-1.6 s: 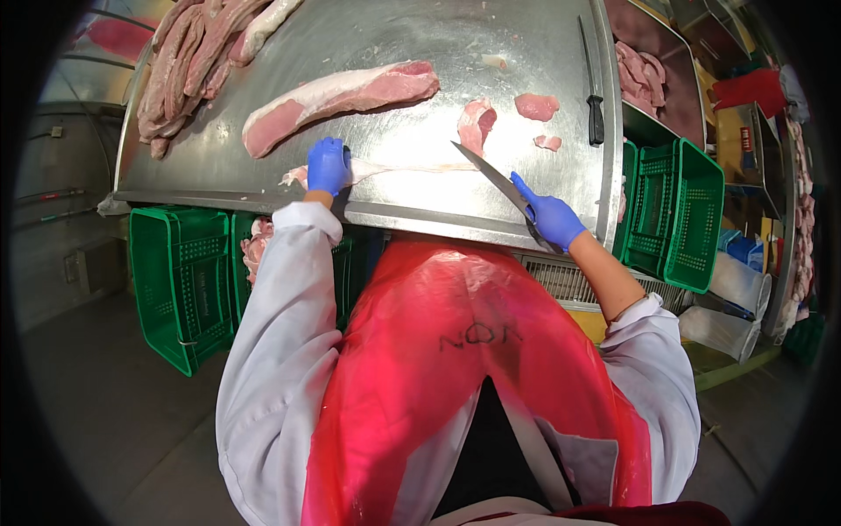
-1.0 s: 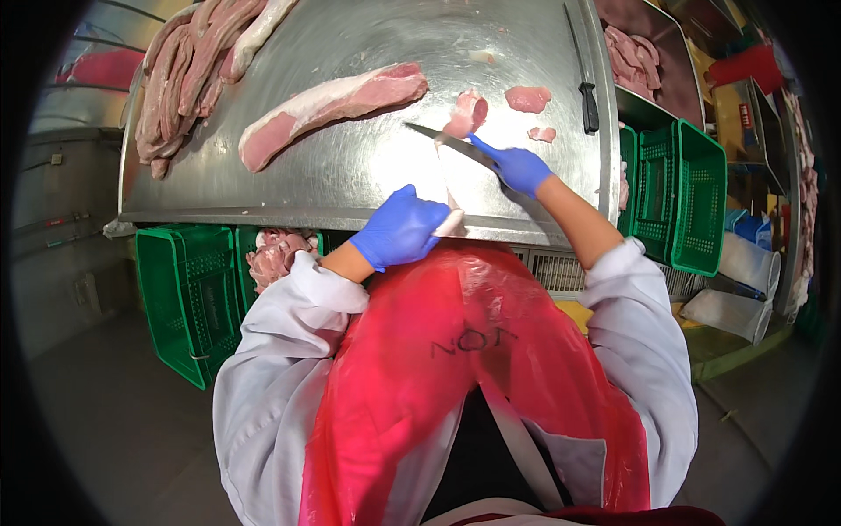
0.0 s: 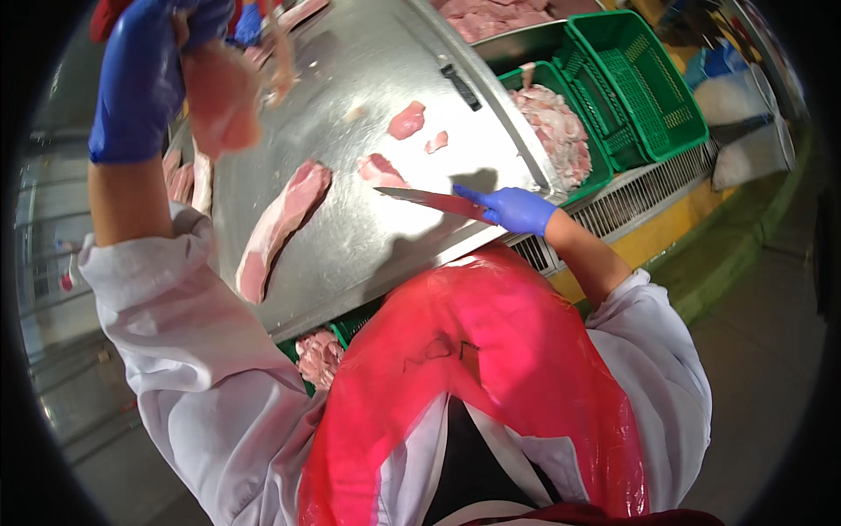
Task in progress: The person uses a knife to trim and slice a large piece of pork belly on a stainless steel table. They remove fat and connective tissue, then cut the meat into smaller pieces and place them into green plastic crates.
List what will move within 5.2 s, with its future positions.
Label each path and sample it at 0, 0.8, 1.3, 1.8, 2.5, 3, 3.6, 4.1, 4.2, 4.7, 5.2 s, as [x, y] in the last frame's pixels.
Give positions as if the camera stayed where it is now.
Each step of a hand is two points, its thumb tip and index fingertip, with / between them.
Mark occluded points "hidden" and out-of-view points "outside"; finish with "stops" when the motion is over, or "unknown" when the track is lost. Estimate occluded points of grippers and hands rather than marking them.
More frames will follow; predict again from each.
large black-handled knife: [453, 205] [556, 225] [526, 190] [544, 203] [432, 179] [399, 146] [423, 172] [495, 189] [497, 179] [452, 131] [399, 131]
large slab of pork: [280, 224] [280, 224] [280, 224] [280, 224] [280, 224] [280, 224] [280, 224] [331, 221] [340, 212] [349, 206] [343, 205]
large pink meat trimming: [382, 171] [382, 171] [382, 171] [382, 171] [382, 171] [350, 223] hidden hidden hidden hidden hidden
oval pink meat trimming: [407, 121] [402, 147] [358, 207] hidden hidden hidden hidden hidden hidden hidden hidden
small meat scrap: [436, 142] [436, 142] [436, 142] [400, 188] hidden hidden hidden hidden hidden hidden hidden
left hand: [166, 10]/outside [429, 167]/[432, 155] [389, 213]/[378, 194] [406, 200]/[409, 186] [289, 349]/[286, 349] [359, 224]/[354, 212] [298, 283]/[282, 265] [360, 214]/[341, 187] [369, 207]/[348, 179] [382, 135]/[372, 140] [375, 146]/[364, 152]
right hand: [481, 215]/[457, 189] [572, 257]/[578, 213] [544, 217]/[542, 167] [555, 236]/[559, 188] [450, 197]/[431, 157] [412, 171]/[402, 132] [435, 196]/[432, 160] [496, 215]/[504, 185] [498, 202]/[505, 175] [455, 148]/[456, 135] [400, 141]/[405, 107]

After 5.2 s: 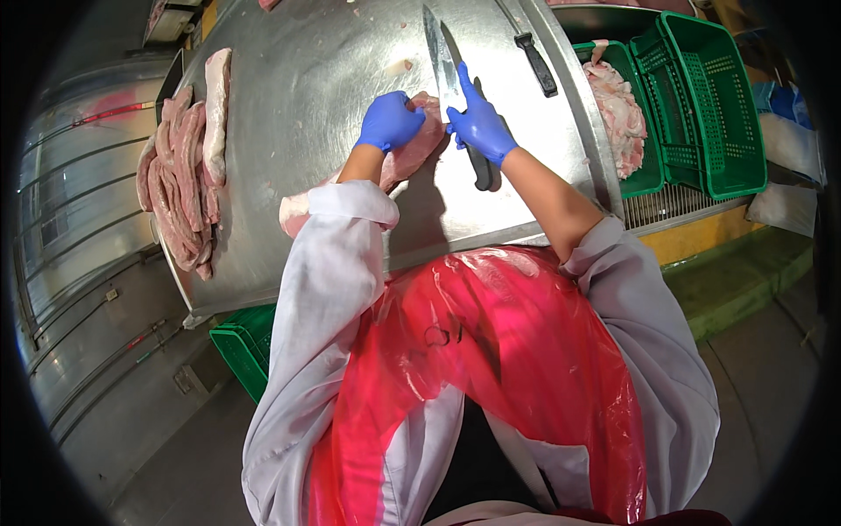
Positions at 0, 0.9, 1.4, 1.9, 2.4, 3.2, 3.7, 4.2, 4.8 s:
large black-handled knife: [452, 99] [424, 118] [409, 162] [390, 165] [371, 193] [367, 190] [347, 209] [334, 196] [313, 227]
large slab of pork: [374, 171] [378, 164] [373, 160] [359, 172] [355, 166] [333, 191] [323, 197] [321, 200] [297, 223]
long strip of fat with meaty end: hidden [415, 86] [398, 85] [371, 117] [353, 135] [419, 90] [400, 91] [381, 81] [325, 113]
left hand: [420, 109]/[406, 113] [415, 91]/[407, 90] [393, 72]/[392, 74] [373, 67]/[380, 74] [355, 55]/[364, 63] [340, 127]/[337, 133] [288, 165]/[281, 165] [224, 193]/[220, 193] [82, 293]/[86, 280]
right hand: [452, 112]/[463, 70] [426, 136]/[422, 98] [418, 183]/[411, 136] [397, 179]/[390, 134] [377, 206]/[376, 159] [370, 203]/[368, 161] [344, 216]/[345, 186] [328, 205]/[328, 183] [321, 245]/[316, 214]

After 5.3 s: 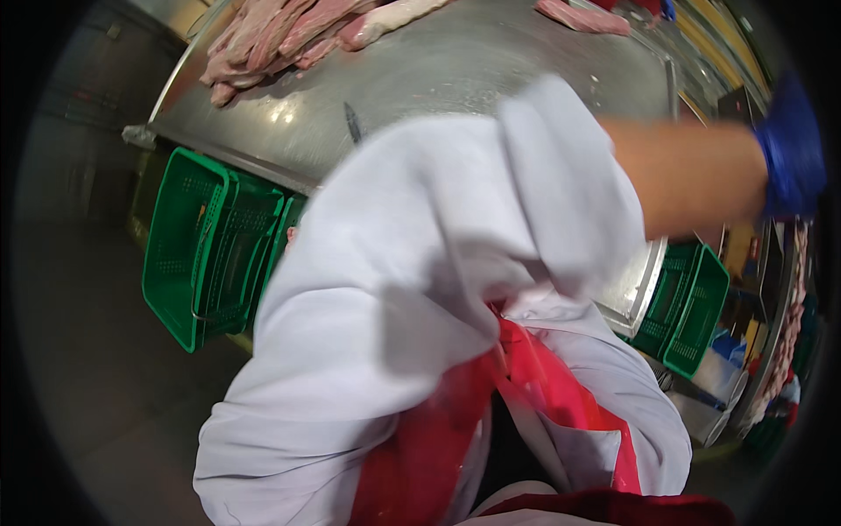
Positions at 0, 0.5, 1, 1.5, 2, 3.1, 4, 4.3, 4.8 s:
large black-handled knife: [353, 125] [573, 277] [514, 229] [558, 258] [603, 184] [515, 152] [533, 258] [536, 195] [493, 199]
large slab of pork: [500, 161] [506, 162] [506, 162] [506, 162] [506, 162] [535, 173] stops
long strip of fat with meaty end: [578, 183] [577, 232] [600, 247] [612, 262] [569, 203] hidden hidden hidden hidden
right hand: [411, 196]/[402, 190] [586, 312]/[586, 276] [535, 258]/[519, 225] [571, 276]/[567, 246] [596, 182]/[605, 170] [520, 168]/[519, 133] [533, 287]/[546, 248] [531, 207]/[551, 179] [494, 214]/[502, 184]

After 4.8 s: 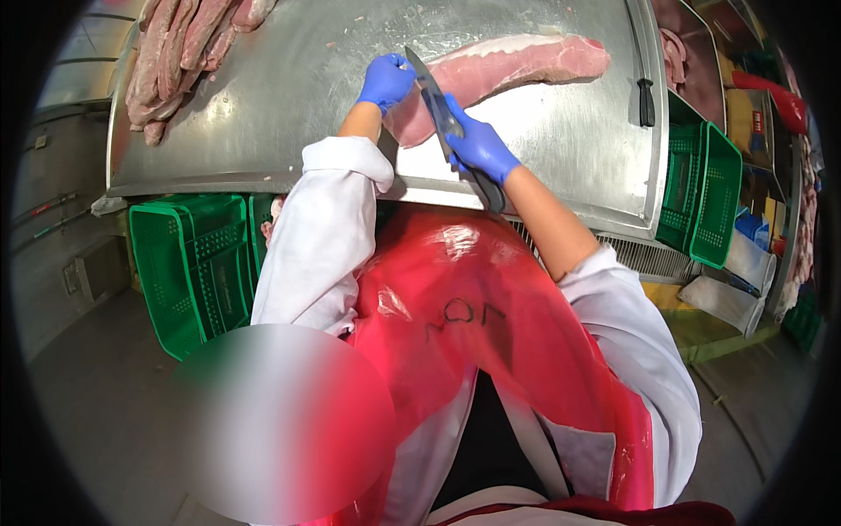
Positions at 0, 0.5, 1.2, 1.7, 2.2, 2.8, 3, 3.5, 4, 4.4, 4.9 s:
large black-handled knife: [444, 121] [426, 117] [409, 126] [445, 156] [449, 114] [637, 131] [632, 126] [593, 63] [583, 81] [578, 84] [564, 74]
large slab of pork: [491, 68] [484, 68] [485, 69] [492, 74] [492, 74] [492, 74] [498, 92] [486, 89] [486, 89] [500, 84] [511, 77]
short ragged pork trimming: hidden [394, 87] [373, 99] [351, 128] [713, 153] hidden hidden hidden hidden hidden hidden
left hand: [410, 69]/[407, 74] [394, 65]/[392, 70] [364, 69]/[369, 72] [313, 105]/[315, 106] [712, 177]/[722, 130] [578, 48]/[570, 34] [580, 54]/[576, 49] [573, 41]/[569, 41] [574, 33]/[575, 31] [592, 29]/[591, 27] [605, 21]/[601, 24]
right hand: [450, 138]/[450, 100] [429, 128]/[428, 91] [416, 125]/[403, 89] [474, 161]/[437, 131] [478, 165]/[462, 145] [631, 145]/[649, 125] [626, 136]/[646, 118] [593, 69]/[604, 52] [583, 90]/[587, 69] [575, 92]/[585, 67] [561, 75]/[574, 50]

